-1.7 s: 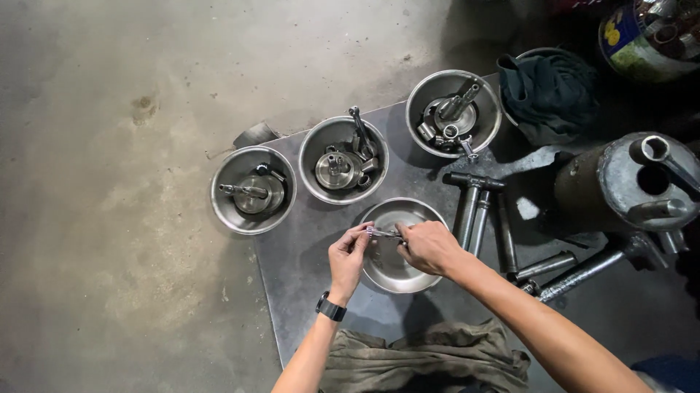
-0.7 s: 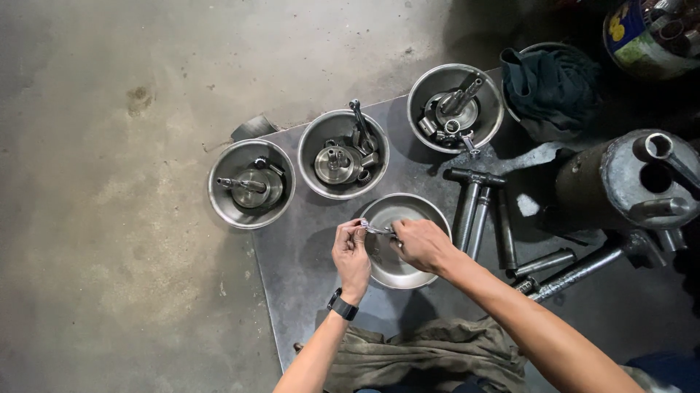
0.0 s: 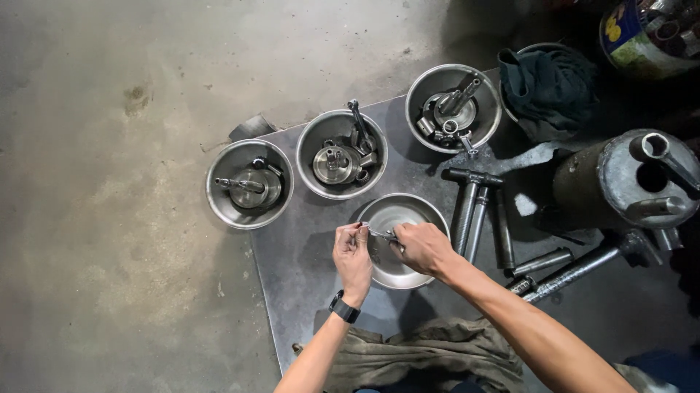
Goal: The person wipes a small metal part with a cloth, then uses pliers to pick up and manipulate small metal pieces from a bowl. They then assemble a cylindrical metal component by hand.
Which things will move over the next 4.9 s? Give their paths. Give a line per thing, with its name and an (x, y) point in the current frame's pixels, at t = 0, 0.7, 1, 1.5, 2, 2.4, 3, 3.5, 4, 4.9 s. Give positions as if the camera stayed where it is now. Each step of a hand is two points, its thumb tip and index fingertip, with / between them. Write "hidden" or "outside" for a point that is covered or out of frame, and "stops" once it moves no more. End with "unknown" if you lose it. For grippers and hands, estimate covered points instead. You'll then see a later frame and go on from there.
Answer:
metal pliers: (389, 236) (483, 212) (487, 218) stops
small needle roller bearing: (363, 225) (376, 227) (367, 227) (357, 226) (361, 221) (373, 196) (354, 205) (337, 200) (367, 213) (398, 232)
steel connecting rod: (674, 163) (674, 163) (674, 163) (674, 163) (670, 166) (463, 205) (418, 237) (359, 251) (362, 257) (374, 263)
cylindrical steel crank pin: (656, 209) (656, 209) (656, 209) (656, 209) hidden hidden hidden (412, 263) (427, 214) (403, 232)
left hand: (364, 227)/(366, 232) (377, 235)/(378, 243) (365, 234)/(369, 232) (352, 230)/(357, 230) (357, 229)/(360, 225) (368, 201)/(383, 193) (352, 215)/(367, 199) (340, 210)/(352, 200) (364, 225)/(374, 218) (400, 247)/(399, 224)
right hand: (392, 244)/(403, 237) (495, 219)/(505, 203) outside (643, 216)/(659, 202) (675, 183)/(699, 177) (466, 232)/(464, 223) (412, 253)/(408, 243) (403, 242)/(390, 248) (425, 233)/(420, 204) (409, 246)/(407, 222)

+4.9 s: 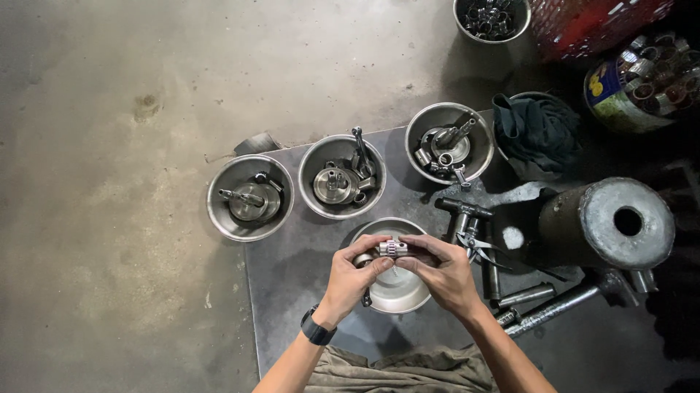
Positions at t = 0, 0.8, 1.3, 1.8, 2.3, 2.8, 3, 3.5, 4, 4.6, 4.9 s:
steel connecting rod: (365, 277) (360, 283) (372, 275) (373, 278) (374, 280) (380, 276) (384, 248) (404, 268) (408, 271) (410, 270) (412, 267)
cylindrical steel crank pin: (395, 249) (404, 246) (394, 253) (392, 253) (392, 254) (388, 248) (399, 236) (415, 262) (419, 264) (419, 261) (421, 257)
left hand: (391, 263)/(392, 240) (346, 246)/(361, 236) (366, 249)/(377, 234) (371, 252)/(380, 235) (378, 255)/(385, 240) (382, 254)/(390, 241) (387, 252)/(376, 229) (408, 278)/(401, 249) (417, 284)/(408, 252) (417, 282)/(407, 253) (419, 282)/(412, 257)
right hand: (401, 262)/(400, 239) (410, 254)/(406, 242) (396, 265)/(397, 249) (392, 265)/(393, 247) (390, 267)/(388, 247) (388, 260)/(388, 240) (403, 251)/(408, 235) (440, 231)/(422, 246) (452, 235)/(429, 250) (444, 226)/(431, 248) (449, 224)/(433, 247)

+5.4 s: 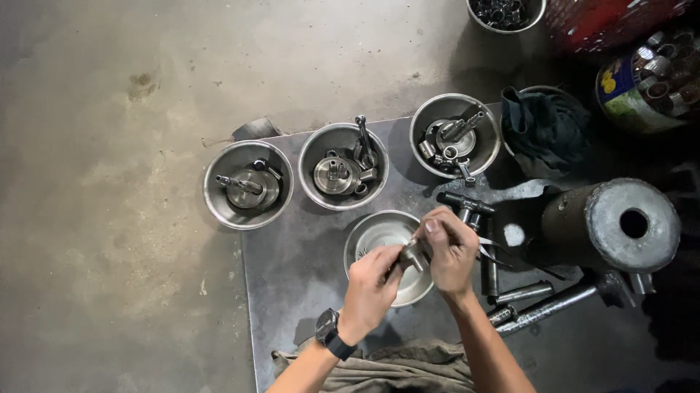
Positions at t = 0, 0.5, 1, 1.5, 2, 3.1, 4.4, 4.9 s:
steel connecting rod: (400, 262) (414, 269) (401, 258) (380, 255) (388, 289) (409, 258) (385, 250) (385, 250)
cylindrical steel crank pin: (417, 257) (428, 266) (415, 255) (401, 255) hidden (422, 234) (400, 241) (401, 243)
left hand: (403, 266)/(406, 249) (414, 277)/(415, 253) (396, 270)/(401, 248) (371, 264)/(366, 251) (393, 276)/(399, 254) (398, 270)/(396, 270) (405, 256)/(400, 249) (394, 255)/(392, 265)
right hand: (432, 220)/(422, 231) (459, 236)/(437, 252) (427, 236)/(420, 232) (391, 275)/(390, 238) (386, 315)/(379, 293) (424, 245)/(410, 229) (386, 250)/(383, 218) (386, 254)/(383, 227)

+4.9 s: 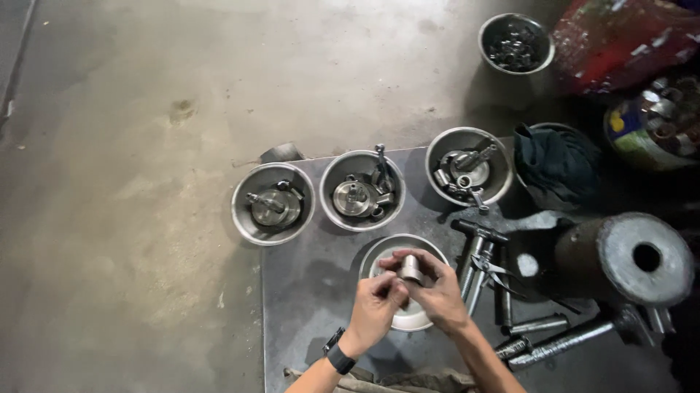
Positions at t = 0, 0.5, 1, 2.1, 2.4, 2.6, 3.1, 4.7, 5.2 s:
steel connecting rod: (396, 276) (361, 275) (262, 238) (265, 244) stops
cylindrical steel crank pin: (411, 272) (431, 249) (419, 262) (643, 246) (646, 240) stops
shallow steel dish: (405, 282) (405, 282) (405, 282) (410, 286) (421, 263) (420, 242) (448, 248) hidden hidden
bunch of tiny metal rollers: hidden hidden hidden (378, 287) (388, 283) (397, 272) (424, 263) hidden hidden
left hand: (404, 283)/(402, 293) (365, 266)/(377, 273) (279, 239)/(278, 240) (371, 272)/(358, 277) (370, 266)/(364, 277) (365, 254)/(358, 260) (374, 268)/(376, 248) unknown
right hand: (397, 282)/(395, 256) (448, 246)/(429, 247) (434, 259)/(420, 259) (639, 242)/(679, 243) (537, 260)/(534, 259) (471, 280)/(459, 278) (431, 265)/(422, 270) (698, 316)/(688, 305) outside/(693, 304)

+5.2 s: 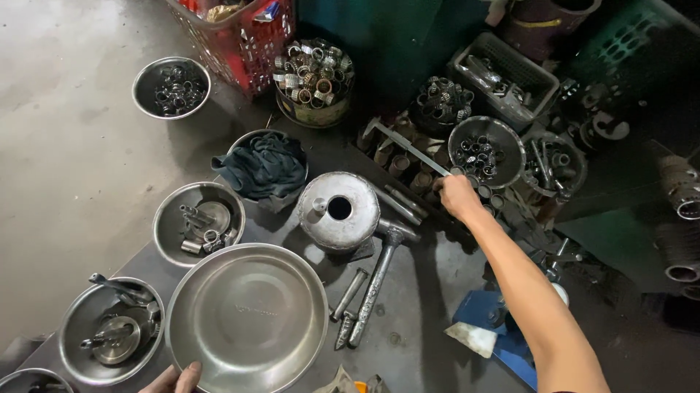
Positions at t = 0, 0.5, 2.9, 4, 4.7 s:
cylindrical steel crank pin: (316, 210) (316, 210) (337, 209) outside outside
shallow steel dish: hidden (235, 304) (314, 82) stops
right hand: (446, 191)/(436, 187) (399, 202)/(395, 192) (319, 228)/(325, 207) outside outside

